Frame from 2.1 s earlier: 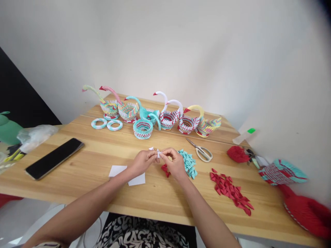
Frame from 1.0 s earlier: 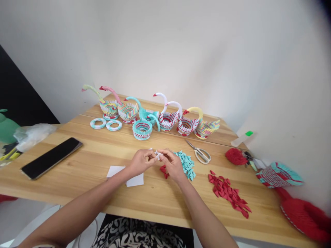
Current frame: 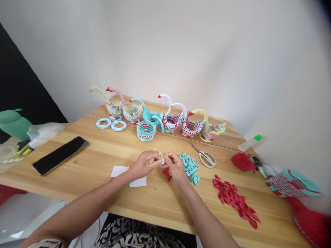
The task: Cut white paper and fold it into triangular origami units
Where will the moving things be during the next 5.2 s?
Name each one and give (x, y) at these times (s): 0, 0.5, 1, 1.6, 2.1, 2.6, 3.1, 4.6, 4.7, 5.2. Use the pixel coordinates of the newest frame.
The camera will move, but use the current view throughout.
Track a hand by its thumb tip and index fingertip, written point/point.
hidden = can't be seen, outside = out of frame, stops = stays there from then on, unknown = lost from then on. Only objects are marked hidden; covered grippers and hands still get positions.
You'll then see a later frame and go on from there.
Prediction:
small folded white paper: (162, 160) (160, 158) (161, 155) (160, 152) stops
left hand: (163, 160)/(160, 165) (163, 159)/(159, 163) (161, 156)/(159, 154) (159, 152)/(157, 150) (157, 149)/(158, 151) (158, 154)/(155, 160) (159, 155)/(160, 160) (159, 155)/(157, 157) stops
right hand: (165, 156)/(163, 159) (163, 156)/(163, 155) (163, 158)/(163, 152) (165, 158)/(161, 150) (164, 159)/(159, 159) (164, 160)/(159, 159) (165, 155)/(164, 156) (161, 158)/(161, 151) (162, 158)/(161, 154) (162, 157)/(161, 156)

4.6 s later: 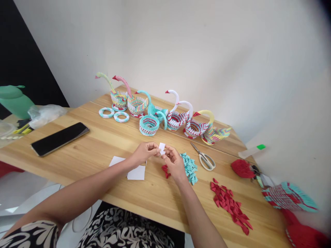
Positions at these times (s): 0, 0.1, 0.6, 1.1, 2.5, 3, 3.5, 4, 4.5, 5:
small folded white paper: (162, 148) (162, 149) (162, 149) (163, 153) (161, 151) (161, 153) (160, 154) (160, 155) (161, 156) (163, 155)
right hand: (163, 155)/(164, 147) (163, 154)/(163, 150) (164, 154)/(162, 152) (168, 152)/(166, 147) (169, 153)/(164, 150) (163, 154)/(163, 153) (164, 153)/(162, 152) (165, 153)/(163, 153) (165, 153)/(164, 155) (167, 154)/(165, 157)

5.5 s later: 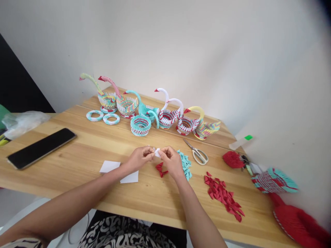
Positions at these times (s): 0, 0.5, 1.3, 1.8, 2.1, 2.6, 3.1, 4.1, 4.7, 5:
small folded white paper: (157, 152) (156, 153) (156, 153) (157, 153) (157, 153) (156, 155) (157, 151) (154, 152) (153, 152) (150, 152)
right hand: (159, 151)/(160, 153) (160, 151)/(160, 155) (160, 152)/(161, 154) (160, 153)/(161, 154) (161, 153)/(161, 155) (160, 150)/(159, 154) (165, 148)/(160, 153) (159, 151)/(156, 153) stops

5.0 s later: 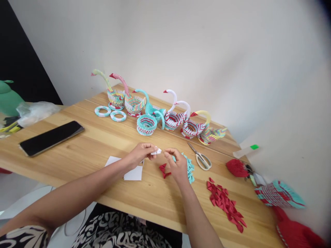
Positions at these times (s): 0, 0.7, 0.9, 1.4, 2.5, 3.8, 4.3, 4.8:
small folded white paper: (156, 152) (156, 155) (158, 153) (158, 152) (163, 154) stops
left hand: (160, 149)/(157, 155) (161, 153)/(157, 158) (162, 153)/(158, 158) (161, 154)/(157, 158) (161, 157)/(158, 161) stops

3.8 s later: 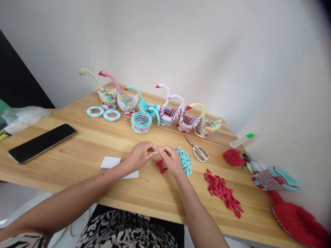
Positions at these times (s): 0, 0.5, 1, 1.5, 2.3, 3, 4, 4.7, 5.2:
right hand: (159, 149)/(158, 155) (158, 150)/(157, 153) (158, 150)/(158, 154) (161, 148)/(160, 152) (160, 148)/(159, 154) (159, 148)/(158, 152) (157, 149)/(156, 147) stops

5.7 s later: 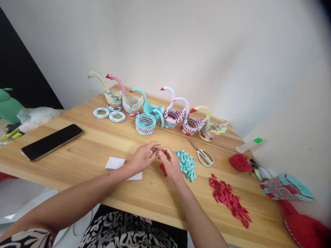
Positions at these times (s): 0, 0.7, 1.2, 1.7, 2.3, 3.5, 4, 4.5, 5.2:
small folded white paper: (155, 152) (159, 152) (163, 149) (160, 150) stops
left hand: (157, 153)/(161, 146) (158, 154)/(163, 149) (160, 153)/(163, 148) (159, 151)/(159, 156) (158, 151)/(156, 156) (159, 153)/(157, 157) (158, 154)/(157, 157) (160, 155)/(159, 156) (160, 153)/(159, 154)
right hand: (161, 152)/(157, 150) (162, 153)/(160, 151) (166, 150)/(165, 149) (160, 154)/(158, 148) (161, 151)/(158, 151) (160, 152)/(160, 153) (160, 153)/(160, 154) (161, 152)/(160, 154) (162, 151)/(161, 151)

